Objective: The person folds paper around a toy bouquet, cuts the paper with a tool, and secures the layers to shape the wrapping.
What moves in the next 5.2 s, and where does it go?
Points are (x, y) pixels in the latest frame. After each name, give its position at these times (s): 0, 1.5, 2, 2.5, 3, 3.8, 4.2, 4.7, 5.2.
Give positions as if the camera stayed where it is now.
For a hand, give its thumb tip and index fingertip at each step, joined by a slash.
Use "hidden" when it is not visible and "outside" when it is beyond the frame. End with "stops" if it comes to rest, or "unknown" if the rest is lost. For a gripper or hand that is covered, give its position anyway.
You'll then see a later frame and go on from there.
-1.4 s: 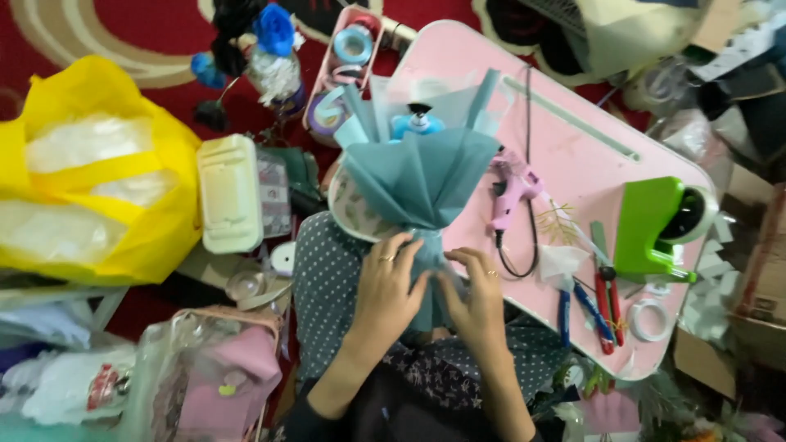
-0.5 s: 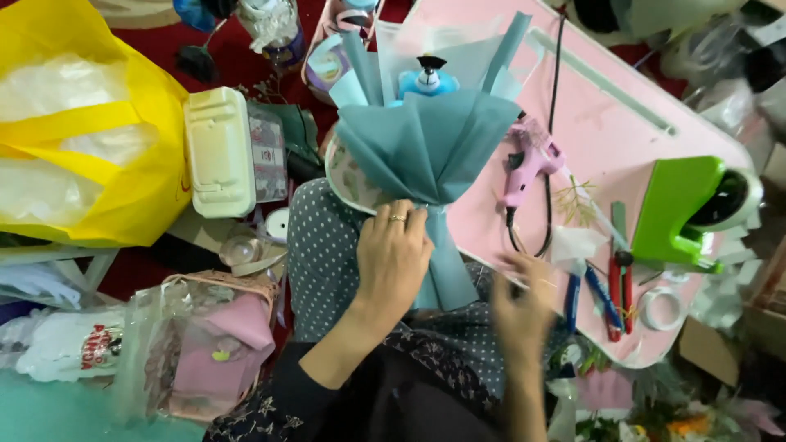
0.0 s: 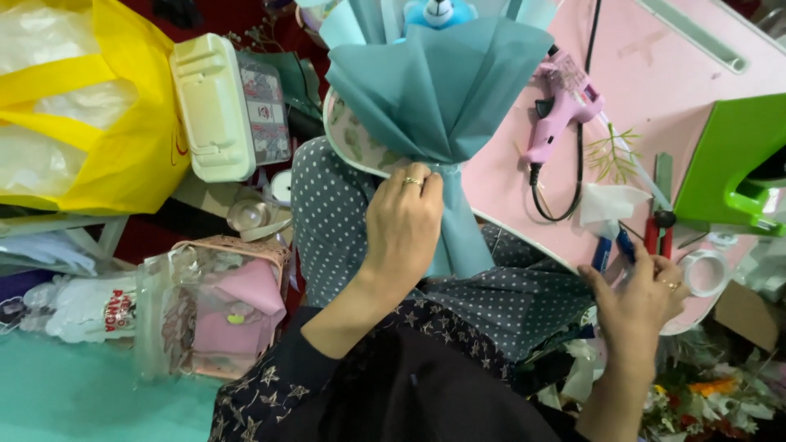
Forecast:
blue teddy bear bouquet: (438, 104) (441, 112) (443, 117) (455, 111) (446, 104) (448, 96) (450, 99) (461, 102) (469, 104)
blue-handled cutting pliers: (614, 246) (473, 215) (506, 195) (491, 183) stops
small crumpled teal paper offcut: hidden hidden (406, 218) (413, 211) (409, 215) (495, 274) (607, 228) (520, 288) (520, 288)
left hand: (423, 177)/(432, 192) (433, 193)/(433, 193) (391, 196)/(396, 194) (401, 186)/(409, 183) (399, 184)/(409, 172) (483, 244)/(484, 221) (448, 197)/(425, 160) (453, 198)/(432, 170) (446, 182)/(425, 159)
right hand: (584, 265)/(633, 241) (498, 216)/(477, 221) (501, 212)/(519, 194) (523, 185)/(566, 178) (429, 202)/(486, 161) (523, 246)/(542, 220) (515, 218)/(555, 192) (470, 194)/(470, 168) (474, 190)/(471, 190)

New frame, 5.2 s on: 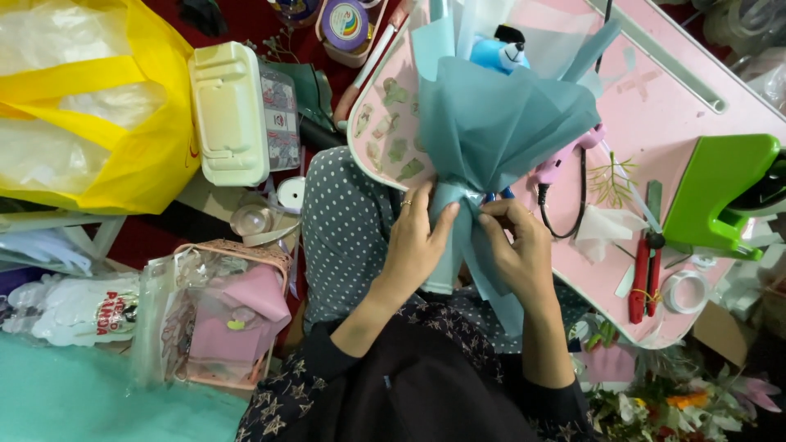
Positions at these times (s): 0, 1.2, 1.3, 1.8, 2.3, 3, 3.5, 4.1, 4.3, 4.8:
blue teddy bear bouquet: (485, 129) (467, 128) (476, 133) (475, 133) (473, 132) (489, 141) (489, 114) (491, 134) (516, 132) (523, 141)
flat teal paper offcut: (489, 276) (597, 253) (597, 253) (597, 253) (597, 253) (597, 253) (597, 253) (597, 253) (597, 253) hidden
pleated teal wrapping sheet: hidden hidden hidden hidden hidden (528, 192) (520, 237) (504, 239) (521, 235) (529, 221)
left hand: (458, 204)/(435, 179) (438, 205)/(417, 183) (451, 212)/(420, 182) (446, 222)/(424, 193) (446, 219)/(423, 194) (455, 230)/(419, 186) (462, 238)/(422, 190) (456, 242)/(432, 194) (463, 240)/(417, 183) (458, 254)/(429, 192)
right hand: (484, 213)/(481, 212) (507, 236)/(501, 224) (467, 223)/(460, 211) (454, 203)/(452, 199) (454, 201)/(452, 203) (494, 210)/(517, 182) (473, 243)/(491, 232) (484, 277)/(530, 280) (498, 303)/(548, 235) (555, 230)/(565, 229)

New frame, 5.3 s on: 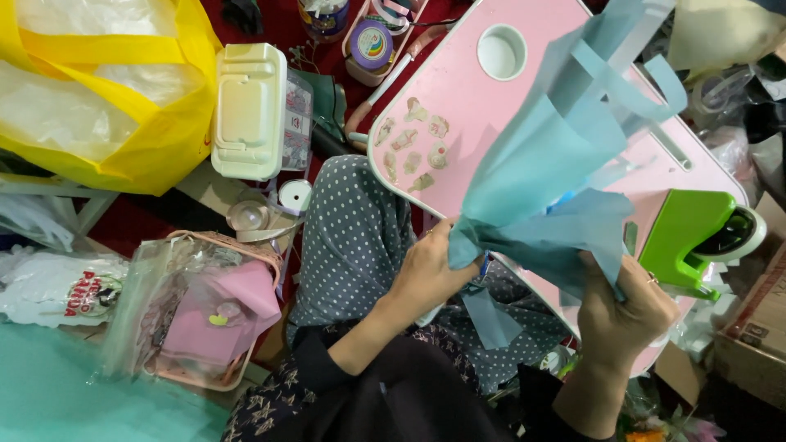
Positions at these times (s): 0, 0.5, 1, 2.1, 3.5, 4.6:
blue teddy bear bouquet: (534, 166) (539, 187) (544, 196) (441, 149) (472, 166) (521, 196)
pleated teal wrapping sheet: (565, 246) (582, 248) (618, 257) (540, 225) stops
large teal wrapping sheet: hidden hidden hidden (492, 167) (521, 231) (580, 227)
left hand: (480, 264)/(463, 220) (488, 281)/(478, 250) (490, 301)/(488, 265) (430, 246)/(427, 229) (452, 248)/(452, 223) (500, 285)/(493, 254)
right hand: (591, 250)/(591, 262) (615, 259)/(610, 281) (666, 268)/(678, 305) (586, 194)/(629, 159) (585, 239)/(572, 243) (697, 193)/(634, 242)

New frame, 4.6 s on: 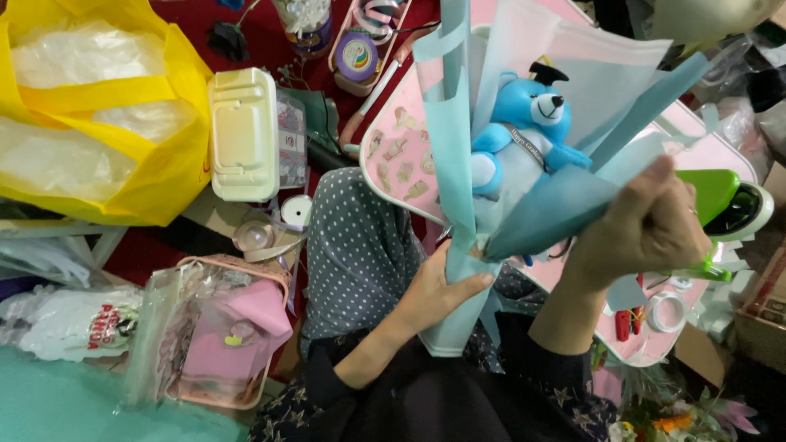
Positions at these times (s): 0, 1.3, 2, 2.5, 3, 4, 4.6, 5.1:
blue teddy bear bouquet: (504, 184) (411, 180) (373, 174) (387, 175) (396, 179) (393, 146) (438, 138) (441, 144)
large teal wrapping sheet: (559, 211) (703, 228) (515, 138) (511, 165) (511, 165) (511, 165) (568, 169) (560, 234)
left hand: (490, 277)/(483, 245) (446, 263)/(440, 257) (398, 250)/(395, 217) (416, 244)/(395, 225) (426, 249)/(405, 229) (407, 219)/(377, 205) (425, 202)/(395, 175) (490, 241)/(461, 276)
right hand: (673, 165)/(617, 221) (758, 176)/(727, 205) (594, 77)/(578, 99) (437, 256)/(446, 236) (418, 228)/(429, 240) (493, 208)/(493, 195) (603, 198)/(586, 189) (559, 228)/(529, 224)

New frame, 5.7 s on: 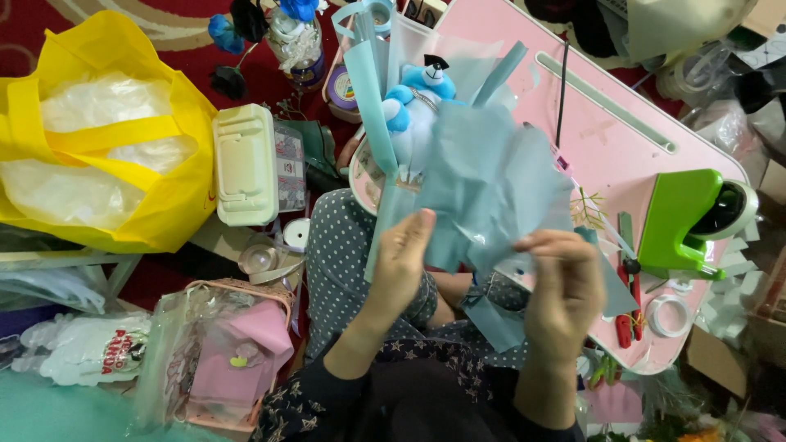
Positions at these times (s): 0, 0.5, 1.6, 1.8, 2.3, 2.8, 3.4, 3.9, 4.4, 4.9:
large teal wrapping sheet: (488, 190) (508, 154) (417, 109) (393, 117) (392, 120) (418, 131) (362, 93) (359, 117) (380, 115) (404, 134)
left hand: (427, 220)/(436, 256) (478, 241)/(487, 251) (414, 192)/(421, 182) (418, 202)/(423, 243) (406, 193)/(420, 199) (422, 193)/(408, 245) (369, 194)/(369, 177) (351, 195)/(365, 196) (378, 192)/(388, 210) (394, 208)/(404, 226)
right hand: (537, 250)/(532, 248) (481, 250)/(484, 234) (468, 313)/(473, 302) (448, 287)/(456, 278) (429, 260)/(430, 263) (440, 279)/(443, 285) (633, 238)/(625, 236) (589, 157)/(590, 158) (586, 158)/(606, 157) (604, 179)/(593, 145)

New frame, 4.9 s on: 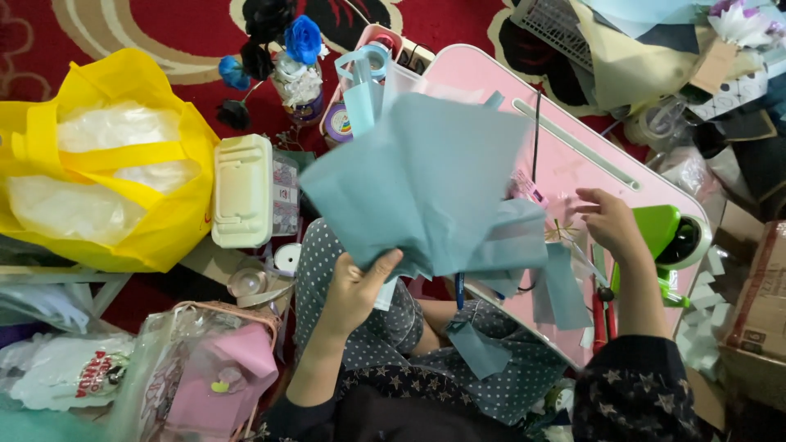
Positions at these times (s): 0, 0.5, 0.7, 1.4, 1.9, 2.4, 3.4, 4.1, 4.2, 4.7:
large teal wrapping sheet: (418, 184) (431, 190) (437, 189) (514, 229) (497, 252) (530, 264) (587, 321) (552, 335) (544, 341) (549, 344)
left hand: (403, 247)/(411, 264) (403, 248)/(413, 239) (403, 249)/(411, 239) (468, 261)/(469, 267) (429, 265)/(434, 267) (438, 263)/(446, 251) (469, 329)/(475, 272) (427, 306)/(432, 281) (443, 324)/(444, 290) (435, 316)/(441, 309)
right hand: (590, 224)/(578, 193) (596, 202)/(605, 205) (612, 204)/(603, 182) (528, 285)/(528, 275) (587, 313)/(589, 314) (607, 319)/(609, 298) (661, 359)/(667, 357) (657, 397)/(659, 371) (637, 398)/(631, 370) (619, 383)/(628, 359)

